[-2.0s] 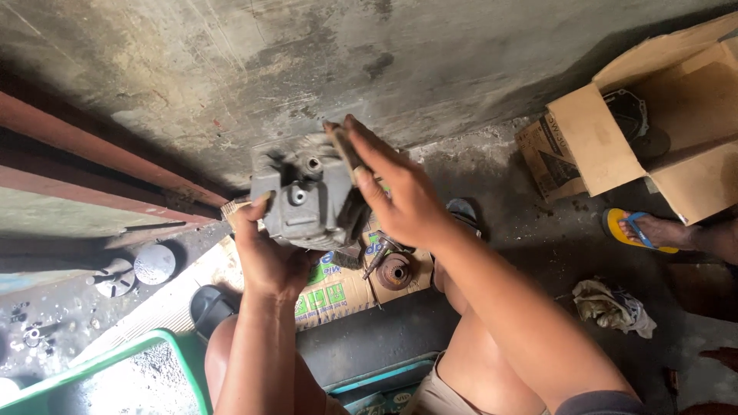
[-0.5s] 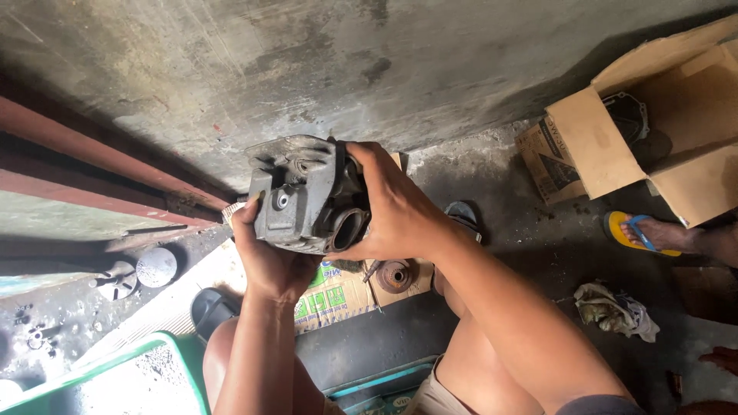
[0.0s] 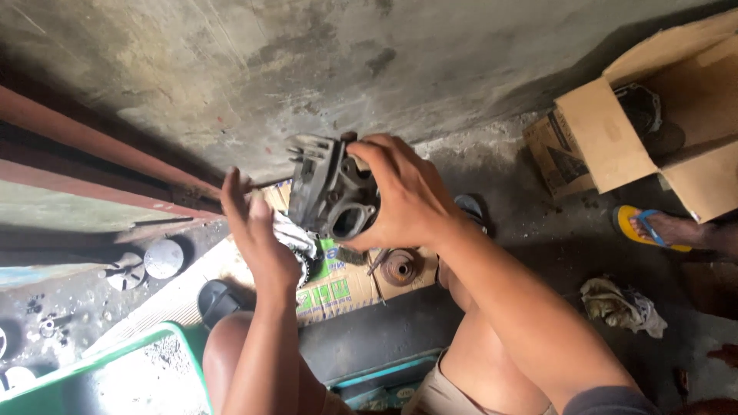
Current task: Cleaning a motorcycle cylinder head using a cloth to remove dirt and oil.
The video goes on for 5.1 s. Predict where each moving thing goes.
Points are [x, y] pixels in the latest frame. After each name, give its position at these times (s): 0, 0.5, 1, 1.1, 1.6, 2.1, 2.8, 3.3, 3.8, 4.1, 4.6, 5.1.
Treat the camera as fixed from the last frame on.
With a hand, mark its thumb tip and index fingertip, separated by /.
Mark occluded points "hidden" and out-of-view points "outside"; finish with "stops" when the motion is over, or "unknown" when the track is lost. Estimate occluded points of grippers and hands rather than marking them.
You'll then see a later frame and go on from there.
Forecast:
grey metal motorcycle cylinder head: [330, 190] [321, 204] [321, 207] [321, 208] [317, 209] [316, 212] [335, 187] [339, 193] [323, 212] [327, 215] [334, 217] [340, 214]
small dirty beige cloth: [349, 143] [327, 160] [326, 161] [325, 161] [323, 165] [320, 170] [357, 133] [366, 145] [359, 149] [332, 171] [347, 176] [357, 173]
left hand: [261, 195]/[231, 170] [318, 196]/[302, 184] [314, 195]/[278, 170] [312, 195]/[281, 169] [308, 193]/[271, 171] [300, 194]/[279, 175] [378, 256]/[281, 172] [371, 241]/[283, 180] [362, 257]/[292, 209] [372, 250]/[309, 209] [371, 257]/[315, 211] [378, 254]/[323, 207]
right hand: [341, 235]/[348, 147] [344, 252]/[321, 162] [346, 253]/[322, 163] [343, 254]/[321, 163] [336, 258]/[318, 159] [341, 251]/[314, 166] [326, 216]/[349, 131] [326, 226]/[357, 143] [376, 163]/[356, 145] [358, 199]/[329, 174] [365, 205]/[339, 179] [373, 187]/[373, 164]

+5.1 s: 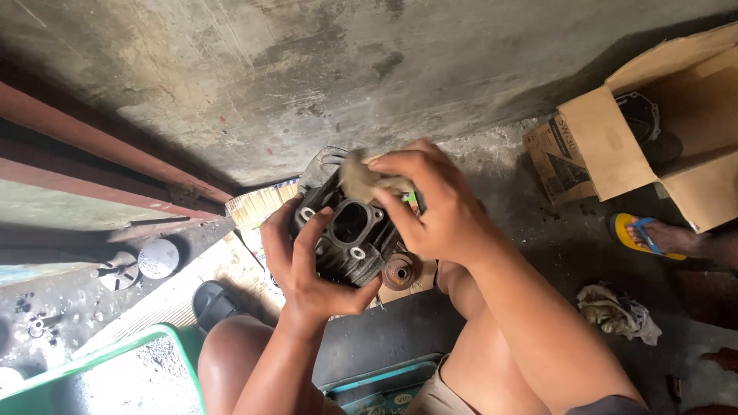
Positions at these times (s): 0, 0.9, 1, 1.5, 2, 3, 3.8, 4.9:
small dirty beige cloth: [363, 179] [349, 185] [345, 188] [326, 202] [335, 200] [327, 207] [345, 213] [350, 199]
left hand: [382, 260]/[327, 212] [374, 253]/[308, 196] [375, 249]/[301, 192] [378, 247]/[304, 194] [393, 260]/[325, 204] [361, 234]/[298, 184] [368, 245]/[308, 190] [374, 246]/[314, 191]
right hand: [378, 193]/[379, 170] [369, 196]/[361, 194] [365, 197]/[354, 194] [335, 219]/[326, 225] [343, 209]/[337, 206] [344, 227]/[338, 226] [349, 211]/[349, 218] [356, 188]/[349, 206]

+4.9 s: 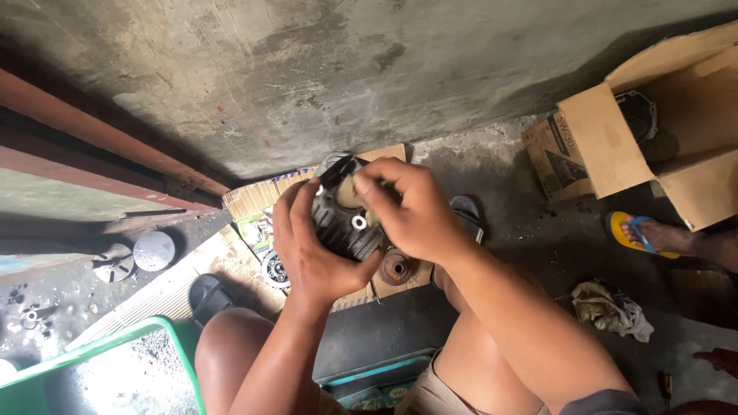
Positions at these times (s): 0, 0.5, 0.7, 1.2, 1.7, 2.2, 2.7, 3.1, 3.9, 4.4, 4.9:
grey metal motorcycle cylinder head: [346, 211] [349, 212] [354, 214] [337, 216] [317, 211] [302, 203] [315, 207] [314, 209] [304, 193] [309, 190] [352, 188]
small dirty beige cloth: [351, 190] [353, 194] [360, 191] [357, 175] [329, 190] [336, 236] [345, 175] [349, 178] [336, 175] [343, 178] [336, 203]
left hand: [374, 239]/[314, 182] [369, 241]/[318, 183] [376, 244]/[329, 182] [350, 220]/[288, 174] [314, 202]/[265, 184] [287, 189]/[244, 185] [305, 200]/[265, 186] [302, 200]/[259, 187] [279, 198]/[285, 185] [285, 182]/[296, 172] [283, 170]/[334, 182]
right hand: [356, 180]/[349, 198] [361, 194]/[364, 201] [367, 188]/[368, 196] [371, 180]/[368, 187] [343, 211]/[338, 208] [342, 250]/[341, 260] [343, 198]/[334, 186] [350, 164]/[350, 171] [326, 209]/[329, 183] [336, 188]/[341, 184] [343, 198]/[334, 205]

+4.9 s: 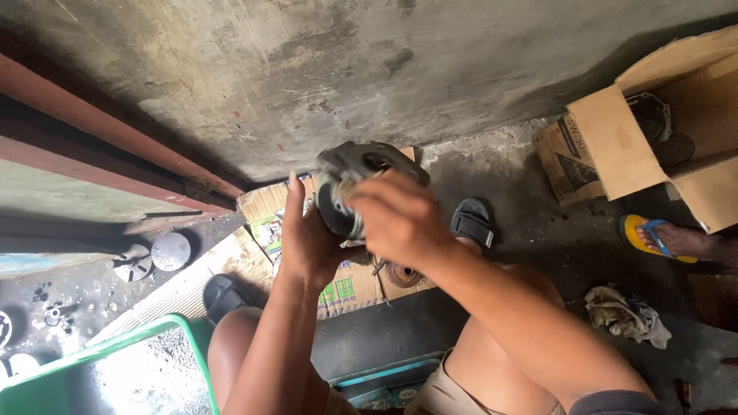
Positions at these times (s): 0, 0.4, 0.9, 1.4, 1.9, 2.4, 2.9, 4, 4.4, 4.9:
grey metal motorcycle cylinder head: [362, 188] [362, 193] [340, 188] [332, 190] [335, 190] [342, 195] [330, 191] [325, 188] [328, 190] [333, 195]
small dirty beige cloth: [347, 202] [337, 223] [360, 164] [345, 175] [346, 173] [356, 181] [349, 161] [336, 178] [360, 158] [346, 169]
left hand: [297, 170]/[345, 183] [324, 186]/[332, 182] [300, 197]/[317, 178] [295, 197]/[299, 179] [312, 196]/[300, 176] [315, 202]/[301, 183] [300, 193]/[300, 176] [295, 191]/[292, 177] [299, 198]/[292, 185] [306, 199]/[294, 181]
right hand: [354, 197]/[345, 204] [349, 235]/[333, 246] [377, 176]/[372, 165] [364, 184]/[351, 182] [358, 192]/[351, 181] [375, 179]/[356, 184] [373, 174]/[354, 168] [361, 193]/[341, 190] [382, 173]/[372, 170] [364, 175]/[354, 171]

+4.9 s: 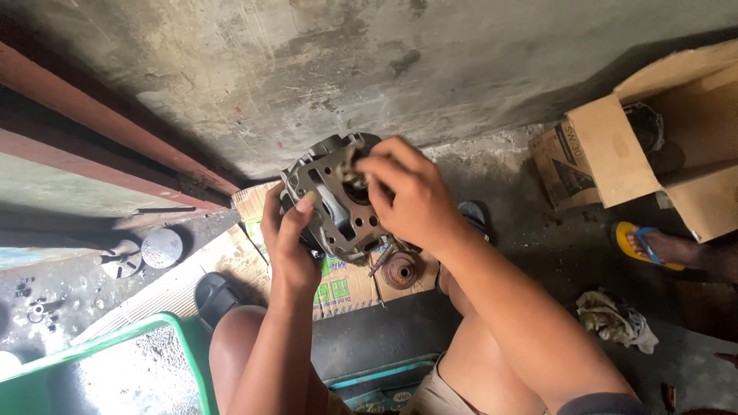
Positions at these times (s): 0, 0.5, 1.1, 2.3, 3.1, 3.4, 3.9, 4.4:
grey metal motorcycle cylinder head: [336, 196] [337, 197] [348, 211] [327, 177] [313, 173] [324, 178] [339, 200] [348, 204]
small dirty beige cloth: [351, 169] [348, 161] [348, 147] [340, 198] [351, 172] [355, 161] [356, 168] [361, 169]
left hand: [309, 200]/[296, 180] [309, 200]/[299, 183] [337, 208]/[310, 185] [277, 170]/[302, 156] [264, 169]/[280, 165] [275, 150]/[296, 163] [308, 195]/[339, 213] [369, 229]/[339, 191]
right hand: [369, 177]/[358, 173] [355, 178]/[354, 169] [363, 147]/[351, 151] [355, 208]/[351, 210] [357, 179]/[364, 181] [358, 170]/[363, 171] [366, 177]/[365, 177] [354, 215]/[364, 202]

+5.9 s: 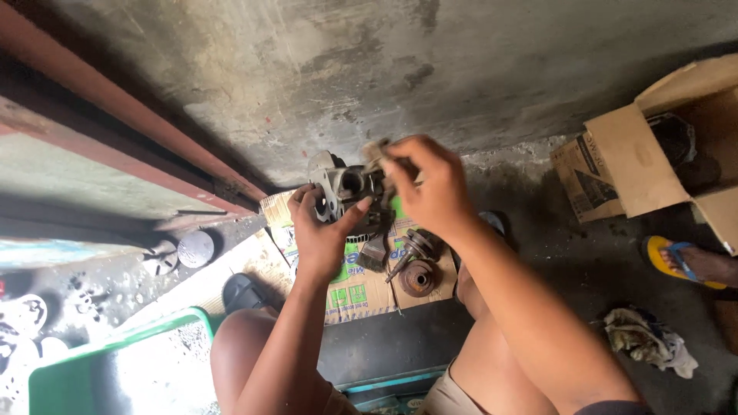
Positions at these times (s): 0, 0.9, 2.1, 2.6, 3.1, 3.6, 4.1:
small dirty beige cloth: [376, 154] [375, 184] [358, 167] [361, 179] [362, 187] [362, 186] [371, 189]
left hand: [368, 203]/[331, 198] [383, 214]/[333, 203] [363, 205]/[329, 205] [371, 207]/[338, 206] [366, 213]/[329, 206] [372, 209]/[336, 206] [382, 217]/[342, 208]
right hand: [384, 163]/[386, 155] [378, 182]/[378, 173] [375, 174]/[354, 146] [366, 173]/[366, 170] [366, 170]/[353, 170] [376, 183]/[348, 171] [383, 180]/[367, 182]

